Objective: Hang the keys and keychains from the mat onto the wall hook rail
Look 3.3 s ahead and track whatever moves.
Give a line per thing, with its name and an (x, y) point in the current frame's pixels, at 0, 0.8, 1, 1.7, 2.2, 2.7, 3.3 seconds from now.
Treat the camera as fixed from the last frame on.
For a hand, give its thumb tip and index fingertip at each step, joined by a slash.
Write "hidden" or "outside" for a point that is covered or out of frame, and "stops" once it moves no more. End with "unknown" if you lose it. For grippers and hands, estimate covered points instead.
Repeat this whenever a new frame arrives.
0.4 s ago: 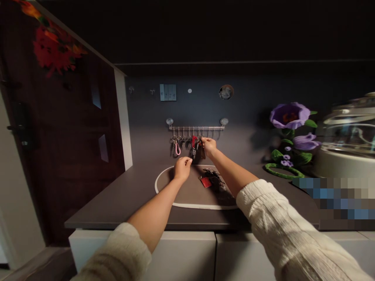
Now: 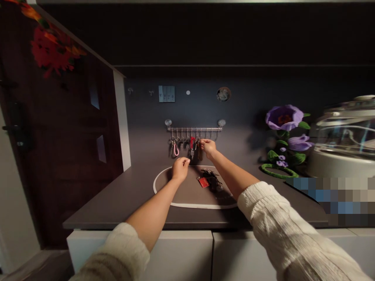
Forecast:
small metal key on ring: hidden (203, 172) (203, 172) (204, 171) (203, 170) (199, 167) (198, 165)
left hand: (188, 160)/(190, 162) (195, 164)/(197, 165) (198, 165)/(201, 165) (204, 171)/(207, 171) (201, 169)/(203, 169) (198, 164)/(199, 165) (198, 161)/(199, 161)
right hand: (200, 141)/(200, 141) (214, 152)/(214, 152) (216, 155)/(215, 155) (221, 156)/(219, 158) (221, 158)/(219, 160) (220, 158)/(218, 160) (215, 157)/(213, 159)

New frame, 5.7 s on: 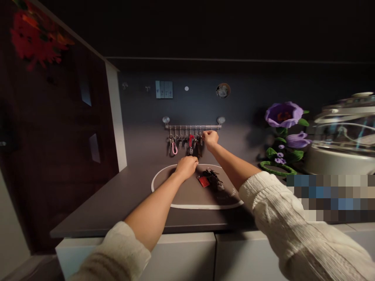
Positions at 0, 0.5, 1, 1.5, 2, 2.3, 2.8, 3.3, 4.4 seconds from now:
black-headed keys on ring: (206, 173) (206, 173) (206, 173) (206, 173) (206, 173) (206, 173) (207, 172) (206, 168) (207, 162)
left hand: (197, 162)/(198, 165) (196, 163)/(197, 164) (198, 162)/(199, 162) (201, 170)/(202, 168) (204, 169)/(208, 167) (205, 169)/(209, 170) (205, 168)/(207, 169) (202, 162)/(205, 162) (205, 156)/(208, 154)

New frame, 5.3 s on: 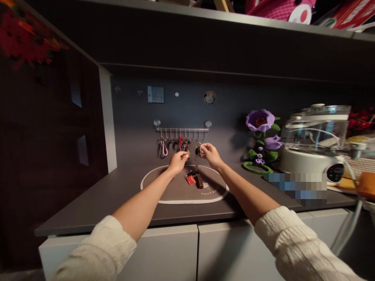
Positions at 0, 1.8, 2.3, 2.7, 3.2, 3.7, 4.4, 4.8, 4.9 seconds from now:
car key with brown leather fob: (199, 180) (199, 180) (199, 180) (199, 180) (198, 179) (196, 172) (199, 165) stops
left hand: (188, 155)/(190, 153) (189, 160)/(191, 160) (190, 163)/(193, 162) (189, 164)/(192, 163) (189, 164)/(192, 163) (190, 163)/(193, 162) (195, 161)/(195, 157) (194, 159)/(195, 159) (193, 157)/(194, 158)

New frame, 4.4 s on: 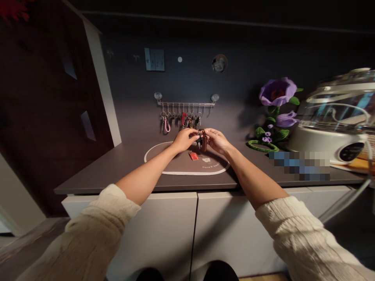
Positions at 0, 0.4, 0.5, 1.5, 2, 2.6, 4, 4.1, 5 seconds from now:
car key with brown leather fob: (203, 140) (201, 140) (203, 140) (197, 140) (200, 141) (209, 130) (205, 127) stops
left hand: (199, 137)/(199, 134) (198, 134)/(199, 135) (196, 133)/(198, 134) (193, 129)/(195, 130) (197, 131)/(197, 131) (193, 133)/(195, 134) (188, 136)/(190, 137) (188, 136)/(190, 138) (192, 145)/(191, 146)
right hand: (205, 131)/(204, 132) (205, 130)/(203, 132) (205, 129)/(204, 131) (200, 134)/(199, 132) (201, 132)/(200, 132) (210, 116)/(211, 119) (205, 113)/(207, 117) unknown

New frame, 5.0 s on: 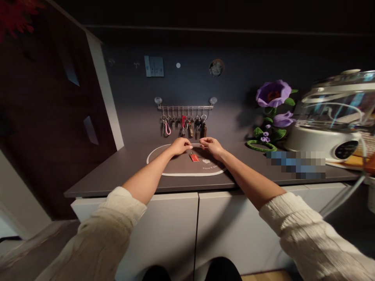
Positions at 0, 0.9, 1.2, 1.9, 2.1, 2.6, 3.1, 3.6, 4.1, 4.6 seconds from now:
red tag keychain: (194, 158) (192, 156) (191, 154) (193, 149) (193, 150) (198, 146) (214, 127) (211, 118) (213, 120) (210, 123)
left hand: (193, 147)/(191, 148) (190, 152)/(190, 154) (191, 148)/(191, 149) (193, 142)/(192, 142) (193, 142)/(193, 142) (192, 141)/(194, 142) (193, 149)/(194, 150) (193, 154)/(193, 154) stops
right hand: (200, 141)/(201, 141) (194, 151)/(195, 151) (194, 150)/(195, 150) (195, 144)/(195, 144) (195, 144)/(195, 144) (199, 140)/(200, 140) (213, 121)/(215, 123) (212, 113)/(214, 113) (212, 117)/(214, 115) (211, 124)/(212, 124)

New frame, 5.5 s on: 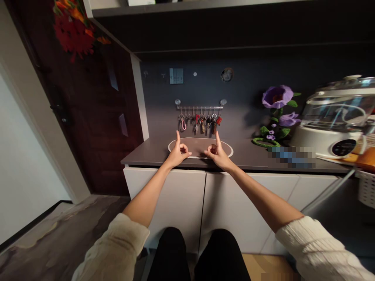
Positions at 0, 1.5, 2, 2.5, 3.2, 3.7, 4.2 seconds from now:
keys with tan patterned strap: (203, 125) (201, 126) (201, 114) (200, 119) (202, 144) stops
black-headed keys on ring: (209, 121) (206, 119) (210, 106) hidden hidden hidden hidden
car key with brown leather fob: (213, 125) (210, 120) (213, 107) (207, 111) (216, 142) stops
red tag keychain: (219, 121) (216, 117) (219, 104) (210, 106) hidden hidden (221, 144)
pink loop keychain with keys: (183, 123) (188, 119) (189, 112) (187, 112) (187, 141) (184, 143) (184, 143)
keys with red strap: (197, 120) (198, 120) (198, 111) (197, 116) hidden hidden hidden
small dark key bunch: (188, 119) (192, 118) (195, 111) (194, 124) (193, 144) stops
left hand: (191, 153)/(176, 132) (197, 116)/(190, 116) (194, 108)/(196, 107) (195, 111)/(189, 108) (191, 145)/(192, 141) (191, 138)/(190, 132) (188, 113)/(186, 128)
right hand: (206, 152)/(216, 132) (203, 120)/(217, 117) (207, 106)/(220, 104) (201, 112)/(209, 105) (220, 143)/(214, 139) (219, 143)/(216, 139) (203, 117)/(205, 130)

